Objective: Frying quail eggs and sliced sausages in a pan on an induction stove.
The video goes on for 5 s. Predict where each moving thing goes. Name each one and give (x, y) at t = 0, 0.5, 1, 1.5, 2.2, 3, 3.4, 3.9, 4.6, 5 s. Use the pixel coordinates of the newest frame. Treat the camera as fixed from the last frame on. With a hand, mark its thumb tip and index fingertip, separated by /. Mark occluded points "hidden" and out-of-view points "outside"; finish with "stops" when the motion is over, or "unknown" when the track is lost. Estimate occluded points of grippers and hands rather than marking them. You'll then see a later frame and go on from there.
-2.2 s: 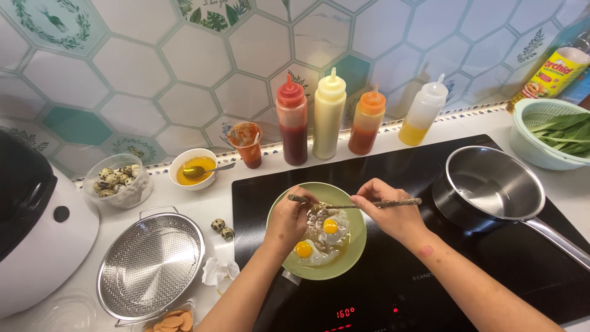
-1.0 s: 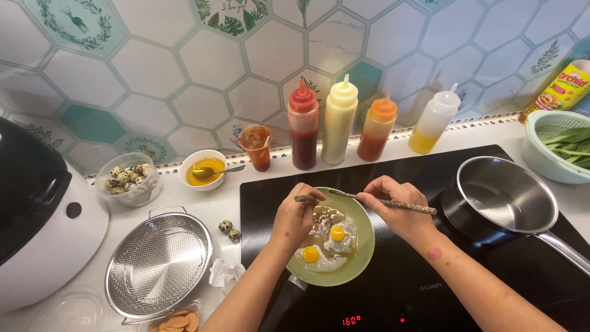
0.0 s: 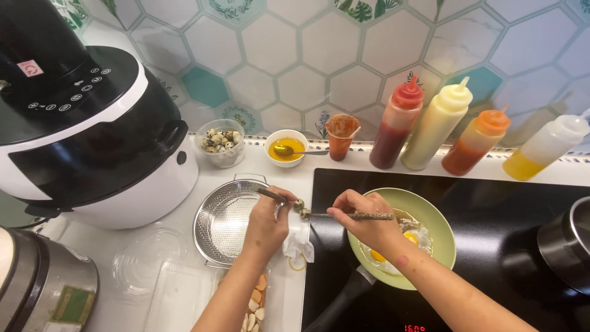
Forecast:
dark wooden chopstick: (350, 216) (351, 216) (356, 214) (345, 223) (352, 217) (350, 219) (352, 216) (366, 227) (491, 262) (491, 267)
dark wooden chopstick: (279, 198) (291, 204) (291, 204) (286, 205) (284, 209) (279, 209) (286, 211) (361, 225) (488, 259) (487, 263)
left hand: (289, 204)/(290, 198) (296, 210)/(300, 204) (295, 209)/(298, 204) (290, 212)/(294, 205) (293, 215)/(296, 209) (291, 214)/(293, 209) (294, 217)/(299, 213) (309, 218)/(321, 202) (345, 308)/(339, 278) (344, 317)/(334, 293)
right hand: (329, 211)/(340, 209) (330, 212)/(341, 209) (335, 209)/(344, 208) (326, 222)/(336, 218) (331, 211)/(341, 211) (331, 211)/(341, 212) (336, 209)/(344, 210) (337, 223)/(343, 194) (463, 258)/(464, 255) (459, 261)/(460, 254)

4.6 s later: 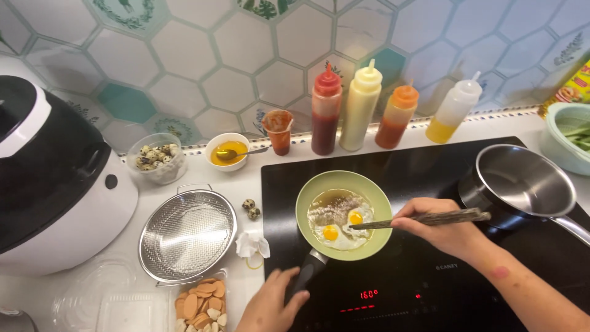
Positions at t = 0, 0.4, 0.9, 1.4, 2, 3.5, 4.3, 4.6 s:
dark wooden chopstick: (419, 221) (420, 225) (416, 232) (401, 219) (399, 216) (423, 205) (406, 226) (397, 230)
dark wooden chopstick: (417, 219) (416, 222) (413, 228) (397, 216) (375, 200) (343, 226) (326, 221) (319, 221)
left hand: (304, 295)/(296, 267) (306, 304)/(295, 283) (301, 300)/(292, 283) (368, 229)/(382, 204) (368, 220)/(368, 215) (350, 237)/(350, 231) (334, 235)/(337, 228) (327, 235)/(329, 228)
right hand: (397, 222)/(399, 220) (394, 226)/(396, 220) (391, 234)/(396, 227) (378, 228)/(391, 218) (375, 227)/(393, 212) (401, 196)/(412, 208) (385, 220)/(390, 227) (376, 225)/(383, 232)

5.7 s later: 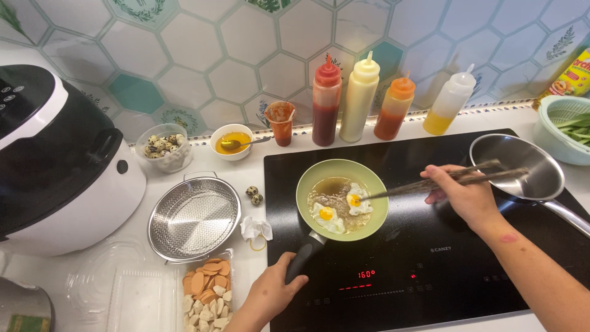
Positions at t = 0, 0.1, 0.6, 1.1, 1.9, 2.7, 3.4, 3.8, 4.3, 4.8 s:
dark wooden chopstick: (442, 185) (449, 186) (444, 201) (411, 233) (408, 230) (442, 219) (434, 210) (396, 225) (411, 208) (410, 208)
dark wooden chopstick: (431, 181) (433, 181) (439, 197) (410, 230) (407, 227) (442, 216) (432, 205) (393, 221) (409, 204) (407, 203)
fried quail egg: (357, 200) (357, 200) (357, 200) (357, 200) (360, 203) (351, 220) (356, 201) stops
left hand: (305, 278)/(294, 259) (301, 274)/(293, 253) (291, 265)/(284, 251) (290, 266)/(284, 254) (292, 265)/(285, 251) (292, 264)/(286, 252) (293, 266)/(286, 254) (294, 264)/(285, 251) (266, 242)/(263, 233) (261, 237)/(257, 237)
right hand: (429, 170)/(426, 178) (440, 166)/(431, 177) (445, 182)/(431, 194) (394, 237)/(390, 227) (392, 228)/(393, 222) (445, 201)/(431, 213) (420, 202)/(416, 203) (381, 221)/(377, 220) (399, 198)/(392, 202) (394, 204)/(389, 197)

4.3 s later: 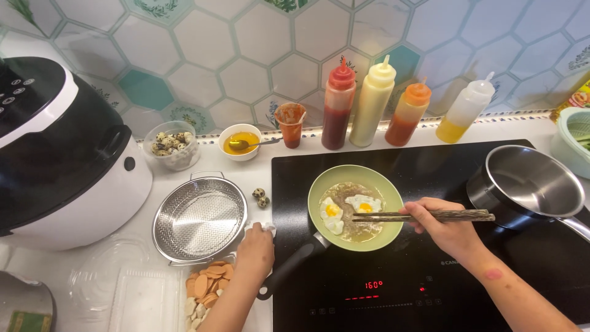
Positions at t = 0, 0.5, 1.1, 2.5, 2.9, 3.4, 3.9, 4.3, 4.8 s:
dark wooden chopstick: (423, 219) (422, 219) (394, 214) (444, 216) (451, 216) (442, 218) (396, 244) (397, 244) (378, 228)
dark wooden chopstick: (420, 214) (419, 213) (398, 210) (445, 211) (450, 211) (442, 212) (395, 239) (394, 238) (378, 225)
fried quail egg: (365, 206) (365, 206) (363, 208) (370, 195) (369, 196) (370, 207) stops
crumpled white tissue: (261, 230) (249, 232) (245, 238) (250, 244) stops
left hand: (270, 247)/(267, 237) (265, 242)/(260, 241) (287, 243)/(282, 233) (296, 260)/(291, 257) stops
right hand: (411, 207)/(403, 211) (405, 213)/(400, 206) (379, 210)/(381, 204) (435, 200)/(427, 202) (434, 199)/(428, 207) (425, 204)/(422, 208) (378, 248)/(374, 239) (378, 249)/(375, 241) (365, 225)/(360, 223)

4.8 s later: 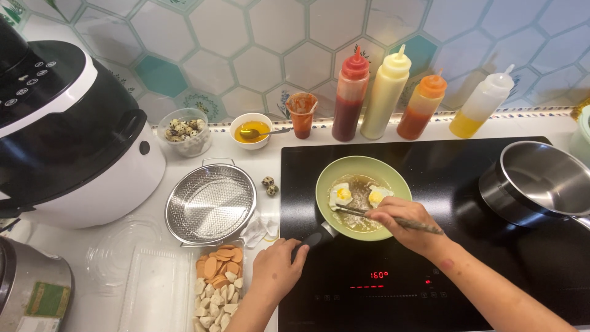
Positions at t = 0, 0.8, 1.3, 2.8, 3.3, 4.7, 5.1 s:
dark wooden chopstick: (387, 220) (414, 189) (404, 211) (390, 213) (418, 205) (454, 221) (460, 221)
dark wooden chopstick: (387, 217) (411, 185) (402, 207) (391, 210) (414, 199) (451, 215) (459, 214)
fried quail egg: (341, 196) (349, 210) (345, 205) (343, 183) (349, 208) stops
right hand: (374, 217)/(369, 214) (412, 171)/(398, 182) (391, 202)/(388, 207) (374, 220)/(370, 207) (408, 193)/(400, 196) (441, 207)/(434, 208) (455, 203)/(442, 205)

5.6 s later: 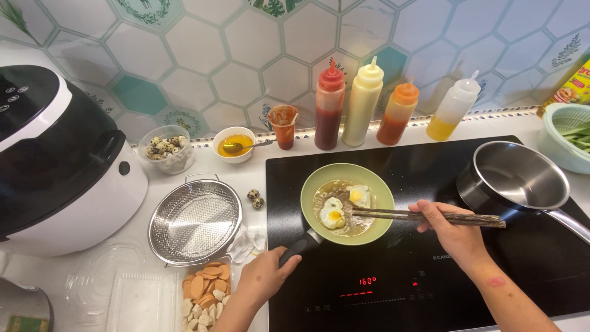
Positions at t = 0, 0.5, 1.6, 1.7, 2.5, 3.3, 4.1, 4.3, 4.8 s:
dark wooden chopstick: (429, 219) (427, 222) (391, 209) (387, 210) (436, 228) (416, 248) (414, 248) (414, 246) (415, 243)
dark wooden chopstick: (426, 214) (424, 217) (389, 204) (385, 206) (433, 221) (413, 242) (411, 243) (412, 243) (414, 239)
fried quail egg: (359, 196) (360, 200) (361, 212) (361, 212) (360, 211) (357, 207) stops
right hand: (422, 205)/(412, 208) (414, 214)/(411, 212) (383, 203)/(377, 202) (382, 203)/(375, 201) (423, 220)/(417, 216) (397, 244)/(397, 237) (401, 244)/(399, 240) (403, 243)/(401, 239) (399, 241)/(398, 233)

